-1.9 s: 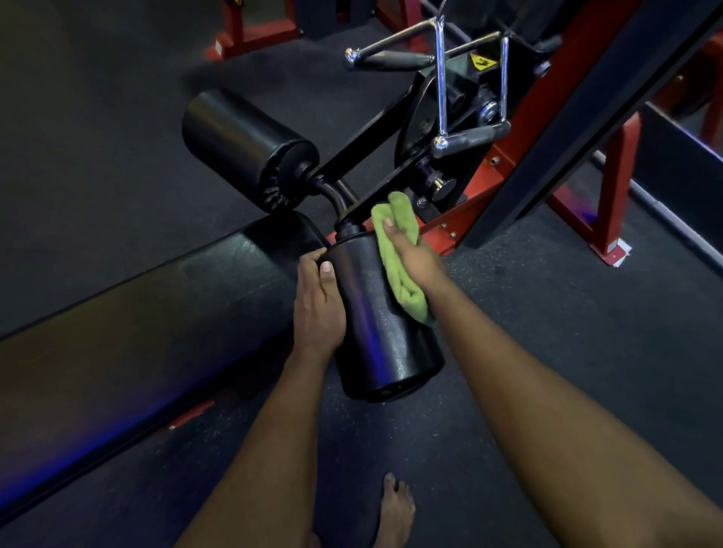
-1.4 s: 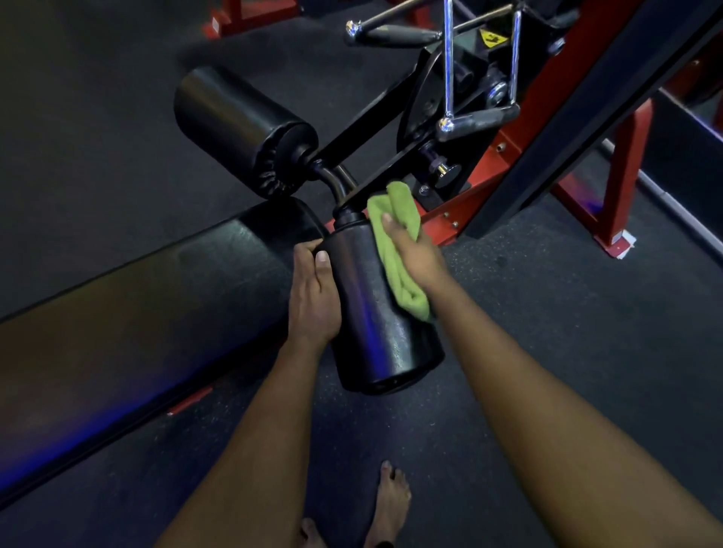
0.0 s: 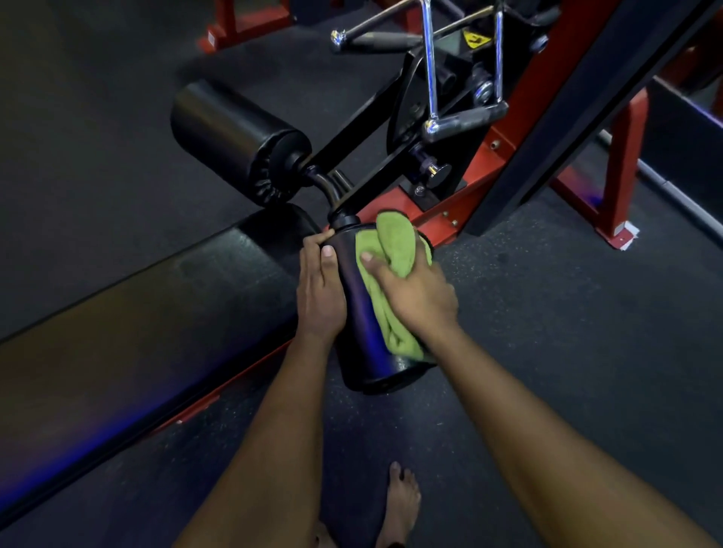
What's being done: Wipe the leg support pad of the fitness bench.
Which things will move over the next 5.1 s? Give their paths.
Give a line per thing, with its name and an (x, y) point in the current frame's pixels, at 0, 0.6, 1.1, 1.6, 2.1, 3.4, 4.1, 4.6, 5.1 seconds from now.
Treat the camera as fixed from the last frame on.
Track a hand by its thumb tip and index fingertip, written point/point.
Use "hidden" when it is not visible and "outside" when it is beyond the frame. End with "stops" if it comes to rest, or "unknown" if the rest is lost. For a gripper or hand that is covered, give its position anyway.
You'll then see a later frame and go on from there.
green cleaning cloth with black trim: (392, 277) (391, 255) (414, 325) (434, 309) (394, 247) (386, 299) (378, 259) (393, 311) (412, 272)
left hand: (325, 249)/(332, 240) (326, 249)/(333, 242) (323, 251)/(331, 227) (338, 245)/(340, 236) (321, 254)/(326, 247) (319, 250)/(329, 236) (316, 253)/(323, 245) (312, 256)/(323, 253) (306, 262)/(311, 250)
right hand: (365, 252)/(411, 230) (369, 224)/(390, 221) (391, 317)/(417, 289) (415, 279)/(409, 289) (371, 210)/(389, 215) (358, 274)/(411, 249) (362, 230)/(398, 222) (364, 296)/(408, 261) (392, 240)/(393, 234)

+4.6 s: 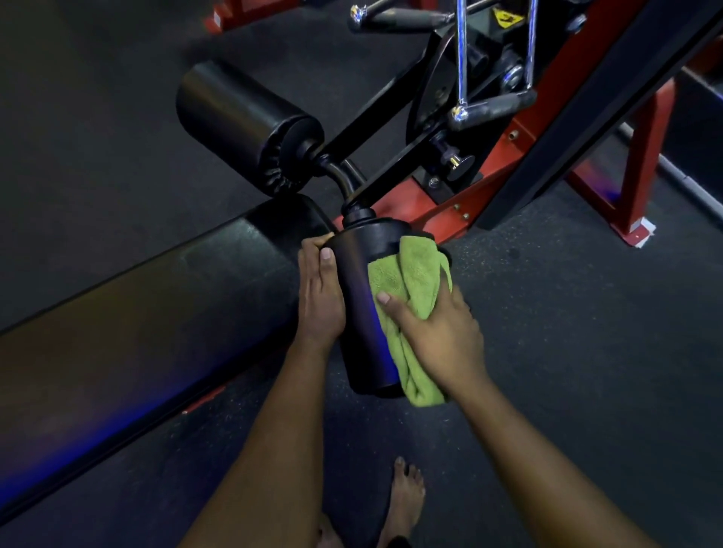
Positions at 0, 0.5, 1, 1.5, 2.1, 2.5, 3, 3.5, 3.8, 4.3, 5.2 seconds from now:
green cleaning cloth with black trim: (410, 311) (430, 269) (409, 304) (413, 316) (455, 314) (434, 343) (309, 232) (235, 60) (236, 85) (232, 72) (260, 101)
left hand: (324, 250)/(335, 247) (318, 257)/(323, 243) (339, 247)/(341, 235) (331, 251)/(337, 242) (325, 253)/(332, 244) (316, 261)/(317, 240) (43, 133)/(92, 129) (91, 33)/(120, 44) (159, 60)/(169, 53) (184, 82)/(199, 75) (178, 83)/(191, 72)
right hand: (381, 295)/(426, 258) (410, 236)/(409, 228) (374, 282)/(432, 237) (388, 305)/(431, 252) (438, 274)/(421, 268) (440, 310)/(444, 304) (282, 164)/(299, 163) (206, 33)/(226, 5) (194, 91)/(222, 37) (200, 40)/(234, 64) (226, 77)/(270, 90)

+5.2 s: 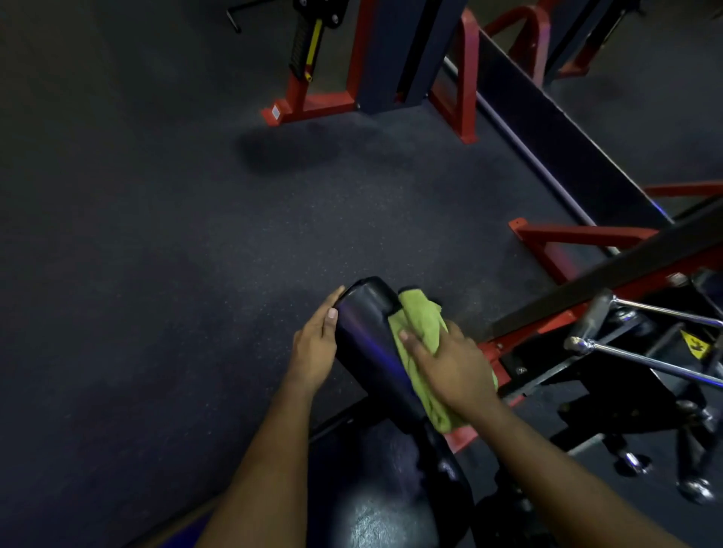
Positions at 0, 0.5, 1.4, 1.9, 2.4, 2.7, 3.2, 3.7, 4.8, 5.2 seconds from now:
green cleaning cloth with black trim: (425, 350) (395, 293) (414, 313) (399, 304) (380, 309) (391, 300) (403, 301) (429, 333) (402, 311) (380, 295)
left hand: (332, 307)/(340, 288) (332, 307)/(341, 288) (331, 311)/(338, 291) (333, 311)/(335, 293) (330, 311)/(330, 294) (332, 310)/(334, 291) (333, 312)/(334, 291) (333, 310)/(333, 291) (334, 311)/(331, 292) (339, 313)/(330, 300)
right hand: (403, 333)/(422, 321) (370, 266)/(386, 283) (388, 289)/(404, 301) (369, 275)/(388, 289) (344, 291)/(378, 266) (372, 277)/(387, 279) (381, 270)/(394, 286) (409, 302)/(424, 312) (380, 291)/(394, 286) (359, 273)/(377, 271)

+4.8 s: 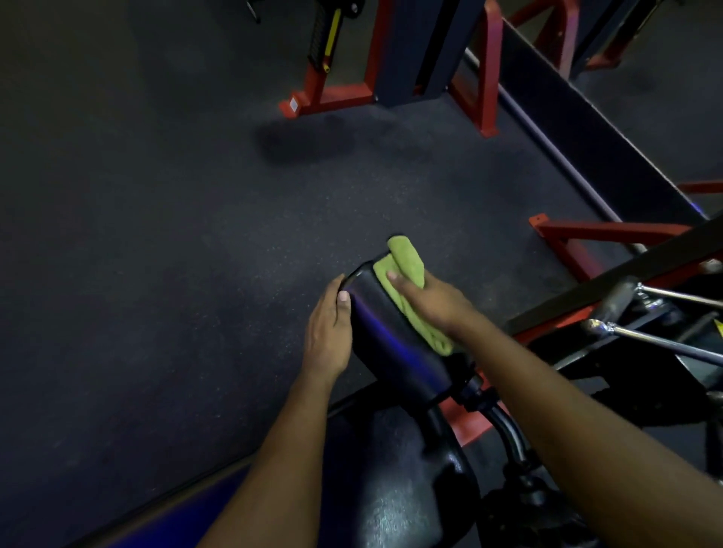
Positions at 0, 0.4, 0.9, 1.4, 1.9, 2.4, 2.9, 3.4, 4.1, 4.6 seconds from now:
green cleaning cloth with black trim: (410, 294) (388, 278) (402, 296) (433, 311) (451, 315) (408, 292) (397, 286) (428, 286) (428, 309) (407, 291)
left hand: (340, 291)/(338, 273) (345, 293)/(337, 281) (345, 295)/(337, 283) (346, 294)/(338, 282) (346, 292)/(339, 281) (347, 296)/(340, 275) (348, 295)/(338, 276) (349, 292)/(341, 274) (359, 282)/(345, 273) (354, 285)/(344, 272)
right hand: (387, 271)/(403, 270) (366, 253)/(386, 254) (371, 278)/(400, 258) (415, 287)/(429, 297) (419, 279)/(417, 296) (374, 266)/(404, 255) (365, 276)/(392, 246) (408, 261)/(406, 269) (398, 281)/(428, 274) (379, 281)/(400, 249)

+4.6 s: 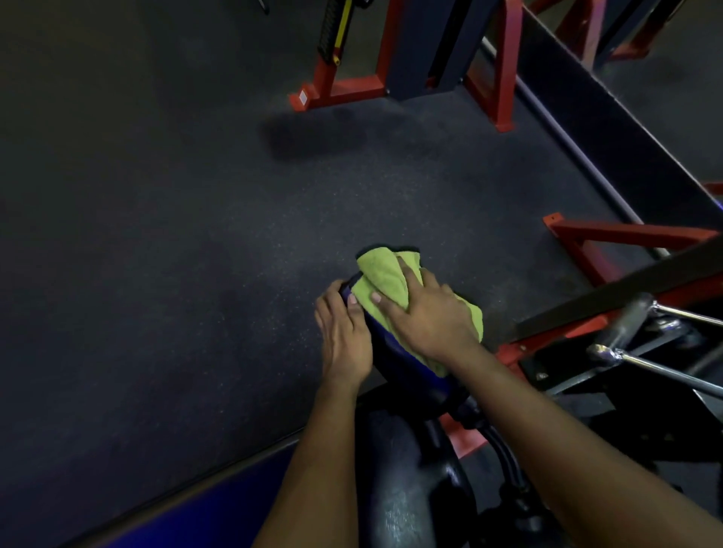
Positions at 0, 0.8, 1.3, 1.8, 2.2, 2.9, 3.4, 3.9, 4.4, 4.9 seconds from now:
green cleaning cloth with black trim: (404, 303) (448, 322) (416, 310) (385, 284) (417, 285) (420, 310) (397, 290) (427, 291) (434, 317) (389, 286)
left hand: (350, 295)/(341, 280) (344, 297)/(342, 280) (344, 293)/(346, 276) (341, 294)/(342, 278) (339, 294)/(344, 277) (345, 300)/(341, 279) (345, 299)/(341, 280) (345, 299)/(343, 281) (336, 304)/(337, 285) (347, 297)/(345, 280)
right hand: (375, 293)/(399, 258) (433, 297)/(443, 312) (382, 280)/(418, 281) (363, 272)/(389, 259) (397, 270)/(399, 296) (392, 292)/(417, 284) (377, 276)/(394, 263) (402, 269)/(403, 301) (412, 294)/(426, 294) (372, 263)/(389, 262)

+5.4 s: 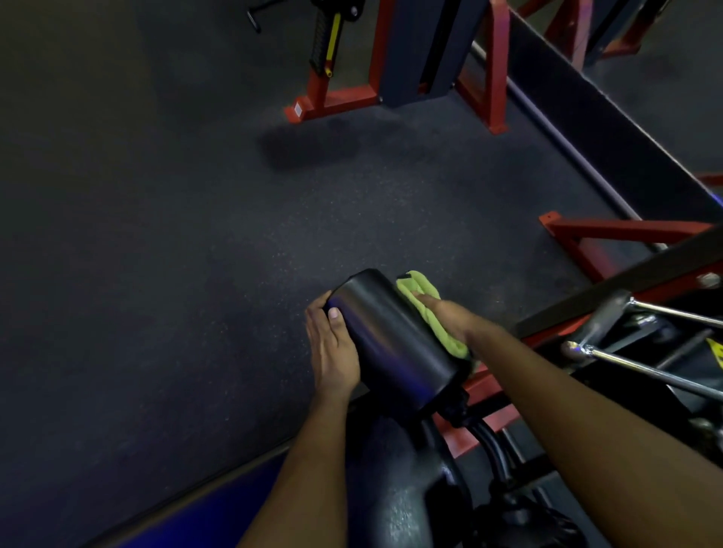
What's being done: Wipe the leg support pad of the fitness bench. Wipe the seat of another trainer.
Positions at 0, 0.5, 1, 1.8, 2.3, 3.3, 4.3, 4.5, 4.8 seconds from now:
green cleaning cloth with black trim: (430, 313) (450, 323) hidden hidden hidden hidden hidden hidden hidden
left hand: (332, 307)/(328, 295) (285, 293)/(296, 275) unknown
right hand: (407, 290)/(409, 295) (447, 291)/(441, 291) unknown

